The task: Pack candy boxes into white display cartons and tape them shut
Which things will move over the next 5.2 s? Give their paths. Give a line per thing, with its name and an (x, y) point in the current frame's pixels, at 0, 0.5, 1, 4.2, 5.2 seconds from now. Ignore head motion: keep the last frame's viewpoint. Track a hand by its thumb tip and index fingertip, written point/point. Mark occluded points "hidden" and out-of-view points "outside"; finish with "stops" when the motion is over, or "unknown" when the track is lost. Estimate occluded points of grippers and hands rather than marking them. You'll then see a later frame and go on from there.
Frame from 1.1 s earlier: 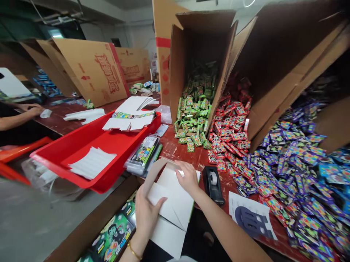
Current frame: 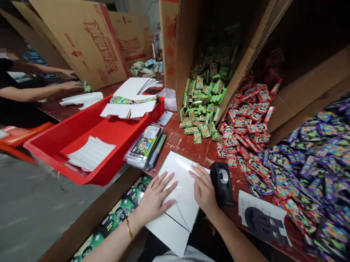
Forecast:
white display carton with green printed lid: (178, 198) (183, 193) (182, 193) hidden hidden
left hand: (171, 199)/(178, 185) (173, 191)/(156, 174) (172, 187)/(156, 174) unknown
right hand: (196, 183)/(189, 174) (202, 202)/(216, 183) (208, 201)/(210, 183) unknown

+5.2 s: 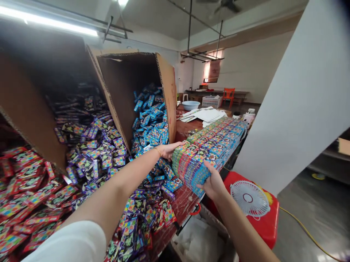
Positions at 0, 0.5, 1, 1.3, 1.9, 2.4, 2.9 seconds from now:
large stack of colorful candy boxes: (190, 167) (144, 204) hidden hidden hidden hidden hidden
left hand: (185, 143)/(186, 158) (100, 200)/(119, 178) unknown

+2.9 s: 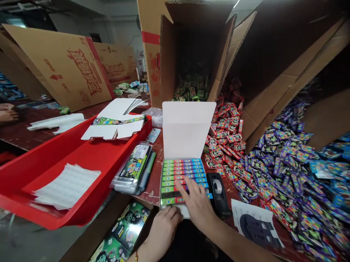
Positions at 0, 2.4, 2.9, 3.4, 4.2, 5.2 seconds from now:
white display carton with green printed lid: (184, 173) hidden (189, 179) (186, 174) (188, 180) (187, 172)
large stack of colorful candy boxes: (183, 180) hidden (191, 176) (186, 173) stops
small stack of colorful candy boxes: hidden hidden hidden (180, 204) (189, 217) (197, 198)

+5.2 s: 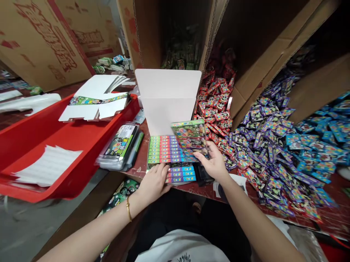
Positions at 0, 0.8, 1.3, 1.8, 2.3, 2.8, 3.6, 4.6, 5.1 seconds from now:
white display carton with green printed lid: (171, 149) (169, 149) (169, 149) (169, 149) (171, 168) (170, 157) (169, 159) (168, 192) (169, 166)
small stack of colorful candy boxes: (179, 172) (166, 175) (168, 175) (168, 175) hidden hidden hidden hidden hidden
left hand: (172, 183)/(170, 168) (159, 182)/(148, 161) (156, 174)/(148, 158) (148, 151)/(144, 143) (167, 149)/(167, 143) (163, 181)/(168, 161) (152, 177)/(153, 166) unknown
right hand: (196, 153)/(199, 145) (181, 162)/(168, 158) (178, 179)/(175, 161) (204, 177)/(217, 165) (212, 159)/(215, 147) (187, 180)/(177, 161) (188, 175)/(183, 163) (201, 212)/(201, 210) (201, 178)/(202, 143)

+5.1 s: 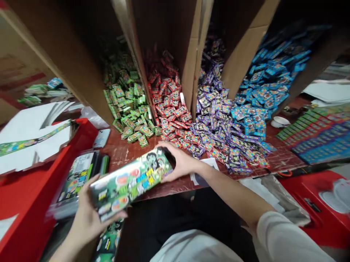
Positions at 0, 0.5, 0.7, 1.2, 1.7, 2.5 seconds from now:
white display carton with green printed lid: (131, 186) (128, 165) (128, 165) (128, 165) (128, 165) (122, 166)
piece of clear tape: hidden hidden hidden (189, 163) (174, 158) (113, 162)
left hand: (125, 206)/(103, 177) (145, 195)/(129, 183) (182, 171)/(178, 163) (183, 167)/(184, 161) (158, 182)/(158, 167) (119, 176)/(117, 174)
right hand: (163, 183)/(156, 149) (183, 152)/(186, 154) (181, 157)/(183, 160) (189, 166)/(191, 171) (187, 155)/(178, 160) (122, 157)/(112, 156)

